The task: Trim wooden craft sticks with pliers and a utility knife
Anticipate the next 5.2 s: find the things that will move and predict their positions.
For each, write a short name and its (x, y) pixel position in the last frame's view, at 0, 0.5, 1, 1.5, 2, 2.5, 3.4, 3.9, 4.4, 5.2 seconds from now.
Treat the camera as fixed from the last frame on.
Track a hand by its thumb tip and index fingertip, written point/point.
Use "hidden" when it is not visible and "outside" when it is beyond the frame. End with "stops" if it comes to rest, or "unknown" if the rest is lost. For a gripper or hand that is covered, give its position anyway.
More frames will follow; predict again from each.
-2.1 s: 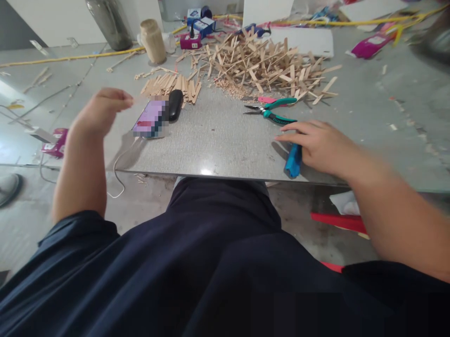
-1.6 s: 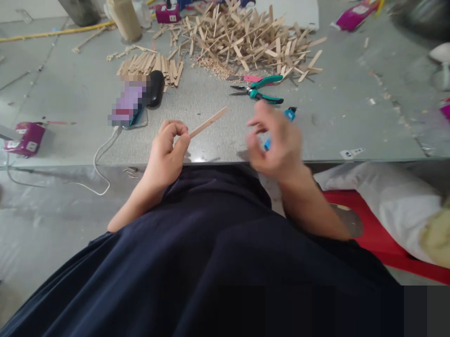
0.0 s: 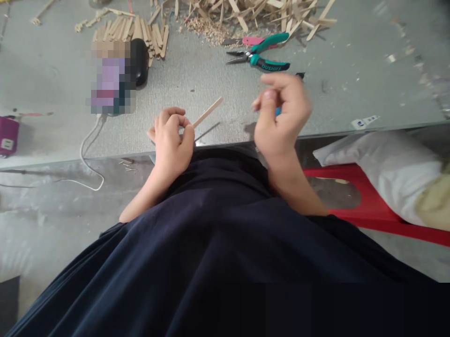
blue utility knife: (287, 98) (278, 103) (289, 85) (271, 92) (265, 95) (263, 101) (261, 111) (262, 115) (263, 106) (258, 107)
wooden craft stick: (204, 115) (205, 121) (210, 126) stops
left hand: (187, 131)/(188, 133) (192, 127)/(197, 126) (218, 146)/(204, 122) (208, 144)/(210, 126) (206, 145)/(203, 127) (209, 145)/(203, 126) (209, 141)/(205, 129) (207, 142)/(207, 127) (204, 143)/(204, 126) (203, 142)/(206, 120)
right hand: (264, 96)/(258, 76) (287, 106)/(263, 104) (265, 90)/(270, 90) (291, 53)/(262, 97) (290, 61)/(247, 108) (291, 65)/(245, 115) (265, 77)/(236, 123) (252, 97)/(236, 130) (273, 66)/(243, 118) (267, 74)/(240, 116)

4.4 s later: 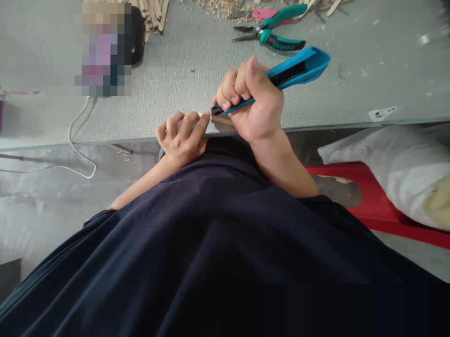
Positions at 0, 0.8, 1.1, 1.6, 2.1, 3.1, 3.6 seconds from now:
blue utility knife: (271, 83) (266, 82) (257, 80) (261, 113) (266, 105) (258, 114) (260, 112)
left hand: (203, 132)/(204, 113) (202, 131)/(206, 107) (200, 134)/(202, 103) (208, 131)/(206, 116) stops
right hand: (289, 27)/(247, 101) (281, 35)/(244, 98) (262, 23)/(235, 96) (263, 76)/(232, 128) (287, 76)/(236, 120) (217, 84)/(222, 114) (261, 56)/(226, 124)

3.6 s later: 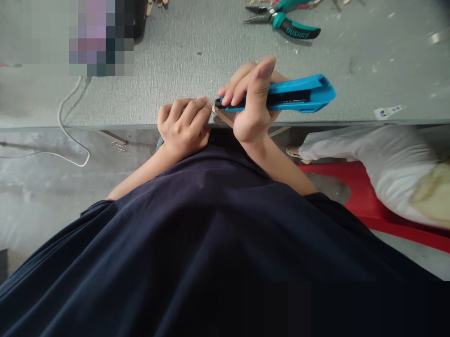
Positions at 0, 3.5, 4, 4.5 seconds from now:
blue utility knife: (276, 97) hidden (279, 121) (273, 108)

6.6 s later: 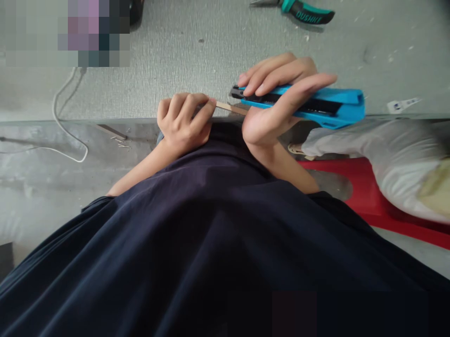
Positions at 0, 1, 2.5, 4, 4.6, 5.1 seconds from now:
blue utility knife: (298, 100) (306, 82) (292, 85) (286, 96) (282, 97) (282, 97)
wooden craft stick: (225, 107) (218, 103) stops
left hand: (205, 111)/(211, 103) (209, 115)/(205, 109) stops
right hand: (334, 73)/(258, 102) (337, 73)/(264, 88) (327, 97)/(248, 98) (336, 63)/(253, 103) (333, 79)/(247, 106) (332, 71)/(248, 105)

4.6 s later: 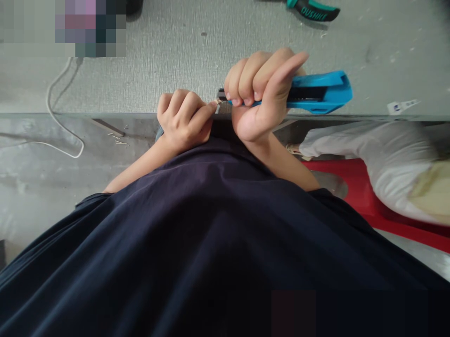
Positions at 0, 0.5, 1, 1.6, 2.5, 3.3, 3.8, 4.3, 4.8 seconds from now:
blue utility knife: (287, 94) (287, 93) (284, 99) (283, 100) (279, 110) (279, 106) (281, 103) (281, 101) (294, 111)
left hand: (207, 110)/(206, 108) (207, 109)/(205, 108) (208, 113)/(208, 108) (206, 114)/(210, 106) (208, 114)/(208, 108) (208, 114)/(209, 109) (208, 114)/(210, 109) (212, 125)/(211, 113) (219, 135)/(217, 123)
right hand: (341, 74)/(250, 102) (341, 66)/(251, 102) (321, 88)/(249, 103) (306, 95)/(245, 107) (301, 79)/(253, 110) (317, 79)/(246, 108) (304, 68)/(249, 105) (324, 93)/(249, 106) (330, 118)/(255, 112)

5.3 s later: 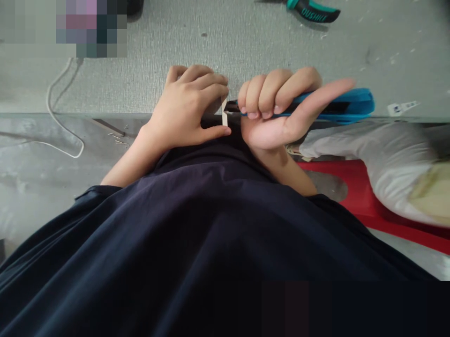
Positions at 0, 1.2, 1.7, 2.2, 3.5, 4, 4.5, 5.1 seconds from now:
blue utility knife: (301, 107) (303, 86) (298, 98) (300, 95) (301, 95) (303, 93) (307, 81) (305, 84)
left hand: (228, 129)/(237, 102) (228, 133)/(238, 102) (228, 130)/(232, 99) (232, 134)/(234, 101) (227, 129)/(228, 99) (221, 134)/(230, 100) stops
right hand: (341, 101)/(265, 111) (247, 104)/(239, 92) (247, 115)/(239, 104) (247, 114)/(240, 100) (250, 113)/(243, 98) (250, 110)/(244, 96) (251, 103)/(245, 86) (249, 103)/(243, 89)

